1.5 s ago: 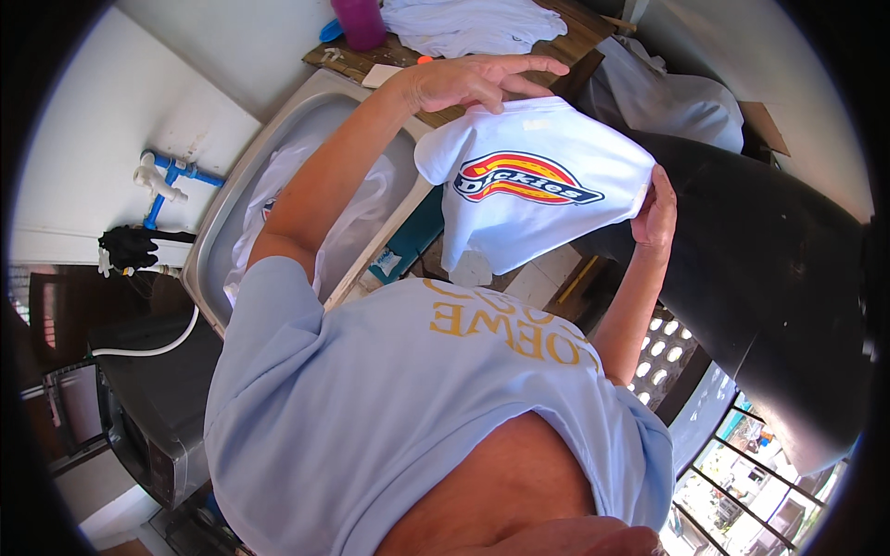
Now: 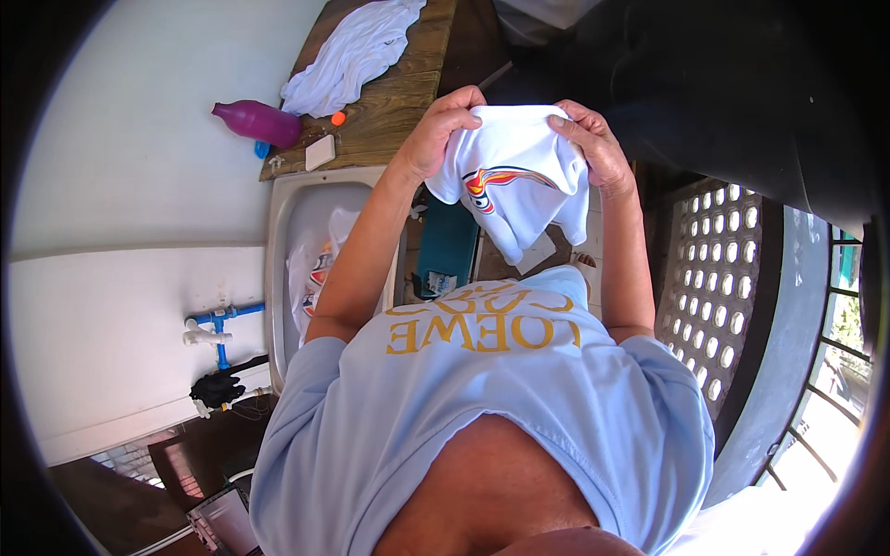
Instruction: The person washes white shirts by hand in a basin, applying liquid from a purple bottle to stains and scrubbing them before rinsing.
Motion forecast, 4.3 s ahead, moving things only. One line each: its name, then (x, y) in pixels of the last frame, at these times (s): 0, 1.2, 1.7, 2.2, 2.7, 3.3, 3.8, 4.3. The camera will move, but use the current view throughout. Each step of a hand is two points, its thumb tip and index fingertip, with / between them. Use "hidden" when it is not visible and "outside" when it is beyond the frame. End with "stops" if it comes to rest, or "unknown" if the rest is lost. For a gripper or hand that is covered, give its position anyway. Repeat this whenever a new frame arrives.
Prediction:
white T-shirt with colorful logo: (512, 174) (517, 158) (519, 157) (519, 160) (518, 168) (501, 165) (498, 173) (497, 181)
left hand: (477, 122)/(478, 119) (483, 114)/(482, 111) (480, 120)/(477, 116) (497, 134)/(496, 126) (490, 135)/(499, 129) (480, 122)/(483, 109) (480, 129)/(483, 116) (485, 136)/(485, 123)
right hand: (552, 121)/(544, 119) (547, 112)/(542, 106) (546, 113)/(544, 104) (544, 118)/(540, 108) (536, 123)/(533, 115) (509, 140)/(508, 125) (510, 142)/(504, 135) (501, 154)/(503, 140)

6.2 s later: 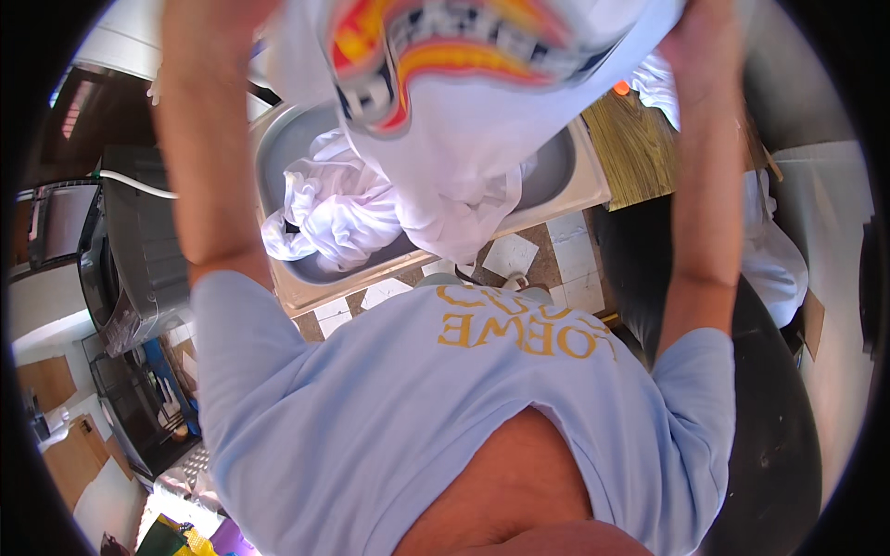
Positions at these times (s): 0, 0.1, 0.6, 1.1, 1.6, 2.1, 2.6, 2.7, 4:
white T-shirt with colorful logo: (452, 83) (453, 112) (476, 151) (463, 141) (462, 127) (464, 122) (472, 114) (469, 119) (443, 129)
left hand: outside (393, 23)/(403, 3) (448, 134)/(453, 128) (389, 119)/(394, 110) (477, 50)/(489, 41) (488, 50)/(481, 60) (414, 88)/(406, 98) (417, 96)/(415, 110) (401, 90)/(404, 84)
right hand: outside (563, 33)/(551, 15) (520, 111)/(510, 99) (544, 91)/(529, 51) (509, 78)/(484, 33) (513, 66)/(493, 64) (524, 56)/(490, 48) (515, 60)/(484, 49) (453, 90)/(427, 61)

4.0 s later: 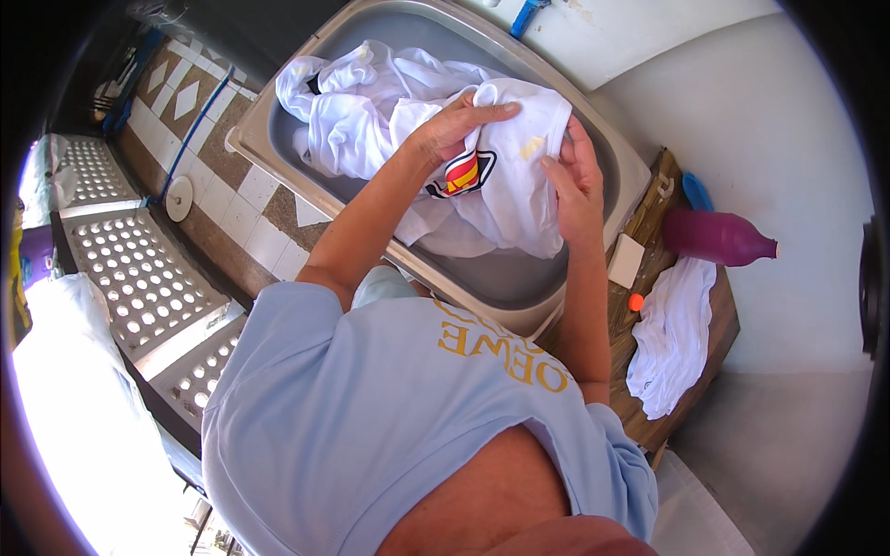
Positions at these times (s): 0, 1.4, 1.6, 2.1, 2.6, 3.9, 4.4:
left hand: (519, 108)/(526, 106) (519, 97)/(526, 94) (519, 95)/(527, 93) (516, 91)/(526, 88) (517, 92)/(528, 90) (537, 150)/(541, 131) (529, 128)/(525, 109)
right hand: (547, 159)/(564, 118) (564, 138)/(579, 114) (569, 136)/(581, 111) (577, 130)/(590, 104) (577, 134)/(597, 105) (629, 190)/(660, 181) (696, 221)/(742, 258)

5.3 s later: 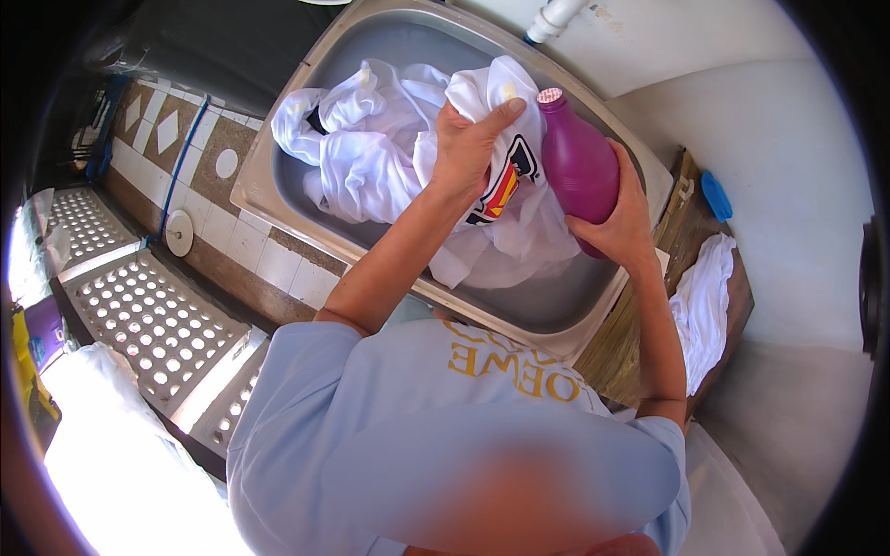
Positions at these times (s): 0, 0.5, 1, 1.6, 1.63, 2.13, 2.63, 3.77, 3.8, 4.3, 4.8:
white T-shirt with colorful logo: (503, 174) (500, 179) (515, 197) (522, 195) (524, 193) (540, 191) (539, 185) (566, 206) (567, 207) (572, 201) (543, 200)
purple bottle: (578, 170) (575, 163) (592, 166) (599, 210) (601, 214) (747, 257) (747, 249) stops
left hand: (525, 105)/(510, 86) (524, 109)/(508, 87) (534, 129)/(521, 104) (554, 140)/(544, 110) (560, 143)/(550, 112) (573, 140)/(568, 118) (574, 138)/(572, 118) (580, 135)/(577, 157) (582, 145)/(580, 164) (612, 127)/(604, 143) (531, 127)/(548, 131)
right hand: (580, 213)/(613, 140) (589, 218)/(616, 144) (636, 219)/(634, 141) (592, 254)/(630, 190) (587, 256)/(629, 196) (702, 238)/(753, 251) (721, 239)/(757, 279) (681, 200)/(676, 166) (682, 201)/(677, 167) (700, 210)/(691, 176) (714, 243)/(751, 270)

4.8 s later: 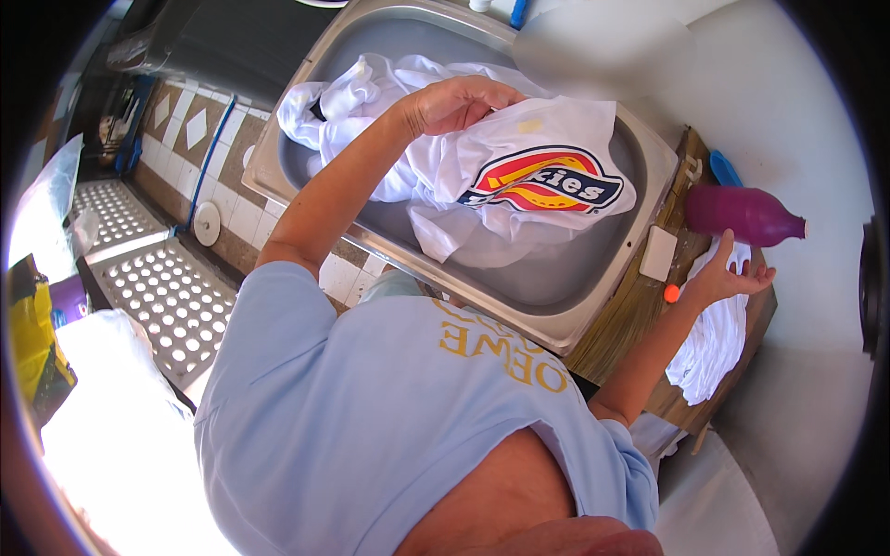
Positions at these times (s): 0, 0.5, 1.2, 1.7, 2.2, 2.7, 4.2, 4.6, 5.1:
white T-shirt with colorful logo: (528, 174) (528, 178) (501, 172) (481, 167) (478, 168) (478, 165) (504, 154) (485, 148) (407, 60)
purple bottle: (743, 215) (743, 212) (641, 135) (552, 136) (549, 133) (546, 121) (757, 222) (749, 225) (749, 225)
left hand: (508, 102)/(532, 108) (482, 167)/(524, 100) (442, 89)/(493, 87) (447, 124)/(479, 88) (448, 132)/(480, 95) (455, 114)/(480, 91) (477, 83)/(496, 69) (434, 68)/(459, 50) unknown
right hand: (722, 223)/(764, 252) (704, 192)/(745, 207) (624, 179)/(672, 127) (593, 182)/(611, 118) (595, 183)/(606, 118) (601, 163)/(602, 101) (720, 205)/(760, 231) (704, 218)/(739, 246) (508, 108)/(515, 92)

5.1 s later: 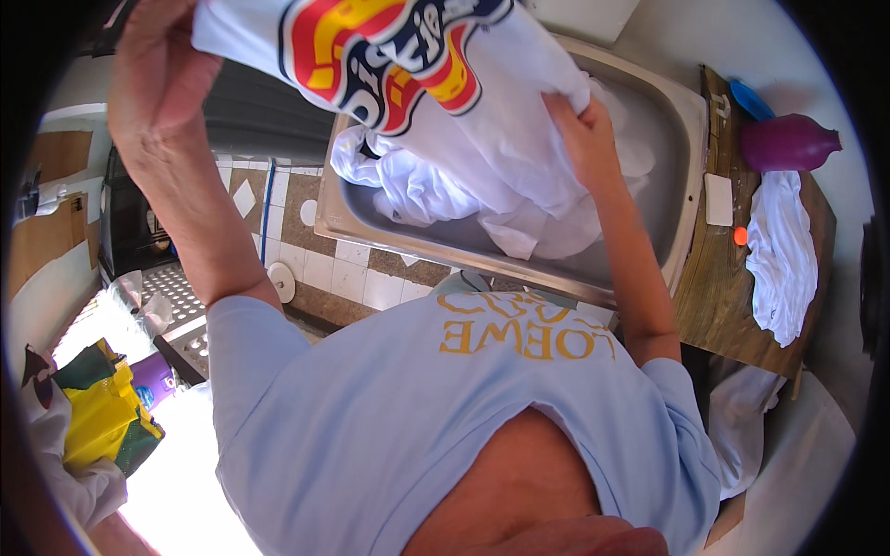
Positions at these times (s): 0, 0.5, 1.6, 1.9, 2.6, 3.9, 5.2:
white T-shirt with colorful logo: (438, 83) (405, 72) (442, 105) stops
crumpled white shirt: (782, 257) (782, 257) (782, 257) (782, 257) (782, 257) (777, 256) (845, 377)
right hand: (541, 101)/(541, 85) (492, 62)/(491, 38) (649, 124)/(636, 130) (644, 134)/(634, 143) (681, 207)/(686, 196) (815, 238)/(813, 237) unknown

